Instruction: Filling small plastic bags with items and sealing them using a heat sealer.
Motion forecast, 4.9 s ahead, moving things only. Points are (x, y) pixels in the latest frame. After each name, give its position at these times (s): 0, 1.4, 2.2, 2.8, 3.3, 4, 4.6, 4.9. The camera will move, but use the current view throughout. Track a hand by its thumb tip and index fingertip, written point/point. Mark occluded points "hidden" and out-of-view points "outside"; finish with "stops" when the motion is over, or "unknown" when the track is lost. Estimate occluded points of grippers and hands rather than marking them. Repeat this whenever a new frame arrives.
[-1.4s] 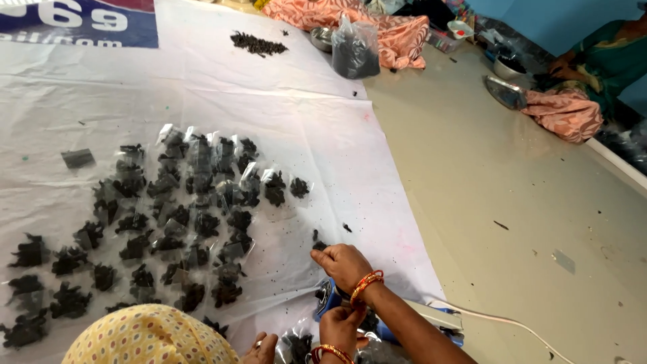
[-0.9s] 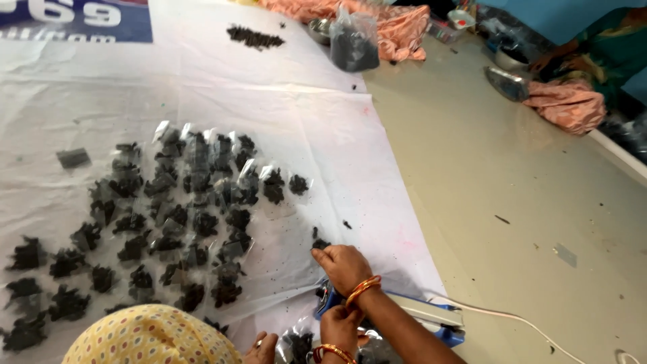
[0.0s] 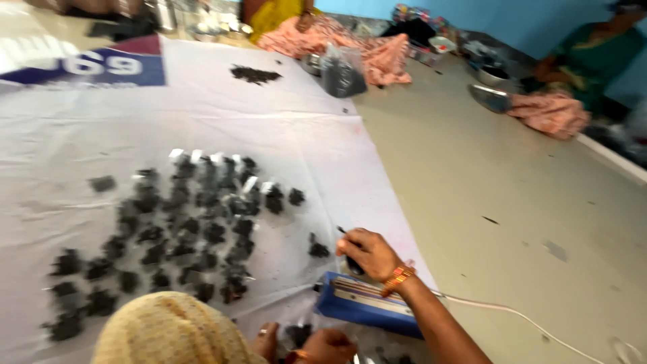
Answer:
blue heat sealer with lever: (372, 301) (386, 295) stops
small plastic bag of dark pieces: (241, 250) (253, 224) (340, 313) (350, 311) (366, 309) (370, 310) (364, 321) (368, 321)
right hand: (339, 243)/(342, 254) (333, 244)/(333, 238) (349, 313)/(357, 308) (360, 312)/(372, 304) (374, 299)/(373, 305) (334, 223)/(344, 245) (313, 239)/(329, 261) (313, 240)/(329, 263)

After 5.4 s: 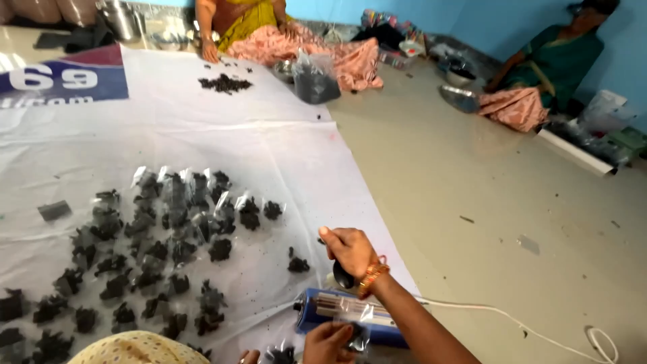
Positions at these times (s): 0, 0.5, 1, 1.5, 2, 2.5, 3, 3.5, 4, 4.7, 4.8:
small plastic bag of dark pieces: (209, 320) (209, 320) (209, 320) (255, 310) (308, 323) (326, 334) (343, 339) (340, 342) (340, 333) (342, 323) (342, 326)
left hand: (349, 329)/(350, 328) (310, 361)/(309, 358) (208, 296)/(201, 286) (254, 298)/(251, 300) (305, 326)/(308, 319) (330, 336)/(331, 332) (331, 327)/(336, 324) (335, 343)/(336, 344) (335, 329)/(336, 332) (339, 311)/(341, 315) (341, 311)/(341, 317)
right hand: (321, 231)/(331, 255) (341, 254)/(340, 262) (310, 257)/(315, 249) (258, 327)/(270, 293) (313, 313)/(314, 305) (333, 322)/(336, 314) (345, 315)/(349, 308) (349, 348)/(354, 340) (366, 319)/(366, 313) (271, 252)/(299, 276) (269, 256)/(298, 279)

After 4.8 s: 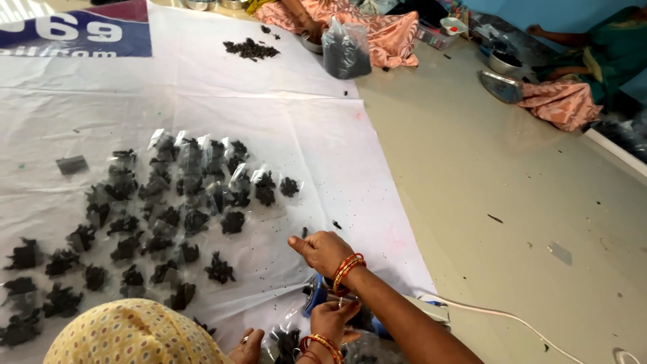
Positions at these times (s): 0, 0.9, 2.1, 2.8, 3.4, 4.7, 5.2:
blue heat sealer with lever: (380, 311) (378, 313) (380, 313) (376, 301) (380, 296) stops
small plastic bag of dark pieces: (219, 269) (219, 269) (219, 269) (219, 269) (219, 269) (342, 314) (351, 308)
right hand: (288, 239)/(316, 266) (284, 242)/(313, 267) (305, 229)/(319, 250) (332, 232)/(337, 250) (320, 233)/(329, 234) (352, 306)/(346, 305) (361, 305)/(357, 307)

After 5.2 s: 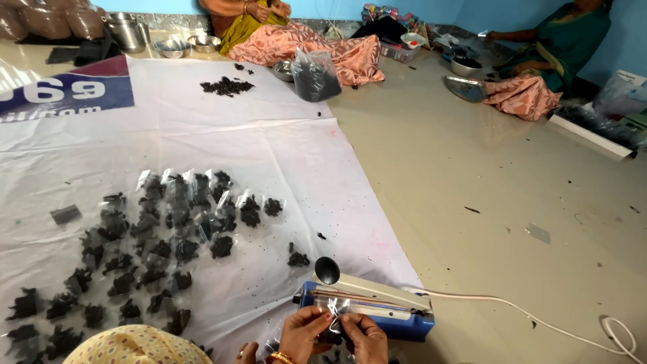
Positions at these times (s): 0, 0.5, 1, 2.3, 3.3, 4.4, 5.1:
small plastic bag of dark pieces: (335, 322) (335, 319) (334, 316) (338, 340) (336, 326) (337, 316) (341, 332)
left hand: (327, 313)/(328, 312) (330, 310)/(329, 314) (327, 313)/(327, 316) (332, 334)/(333, 340) (328, 321)/(328, 323) (340, 318)/(342, 324) (342, 318)/(343, 324)
right hand: (345, 317)/(342, 320) (347, 310)/(345, 310) (345, 311)/(344, 312) (346, 323)/(345, 341) (345, 322)/(346, 326) (293, 238)/(305, 254) (271, 259)/(291, 276)

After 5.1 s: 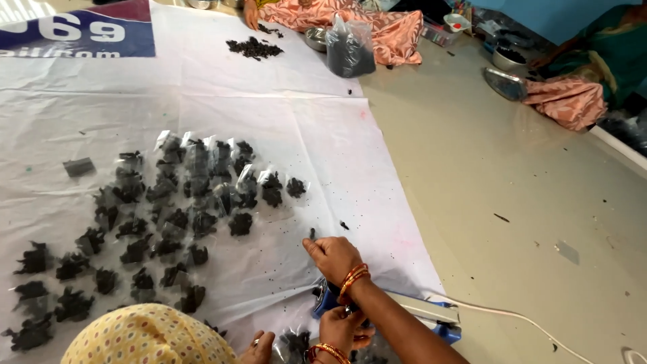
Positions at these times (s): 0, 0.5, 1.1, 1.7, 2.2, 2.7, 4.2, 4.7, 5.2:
small plastic bag of dark pieces: (361, 322) (355, 312) (363, 339) hidden hidden hidden hidden hidden hidden
small plastic bag of dark pieces: (190, 298) (190, 298) (190, 298) (190, 298) (190, 298) (231, 281) (350, 354) outside (366, 335)
left hand: (362, 307)/(362, 313) (354, 309)/(355, 310) (354, 342)/(355, 334) (342, 359)/(335, 354) (217, 260)/(206, 255) (221, 276)/(223, 271) (337, 343)/(340, 331) (339, 341)/(340, 330) (349, 339)/(348, 333)
right hand: (304, 241)/(320, 260) (316, 231)/(325, 251) (404, 316)/(401, 318) (362, 344)/(364, 344) unknown

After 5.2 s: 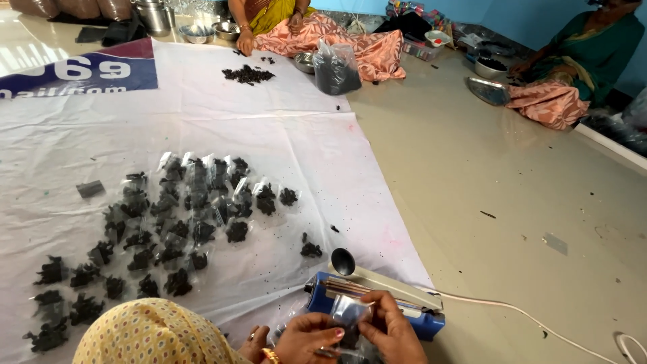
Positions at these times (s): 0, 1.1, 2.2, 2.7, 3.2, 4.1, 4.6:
blue heat sealer with lever: (377, 300) (377, 300) (377, 300) (377, 300) (362, 307) (372, 307) (367, 306)
left hand: (339, 331)/(339, 328) (350, 326)/(350, 322) (347, 316)/(347, 317) (347, 309)/(349, 313) stops
right hand: (359, 328)/(361, 308) (358, 322)/(363, 314) (364, 315)/(365, 318) (384, 273)/(389, 272) (291, 240)/(313, 260) (288, 246)/(307, 262) (326, 212)/(336, 237)

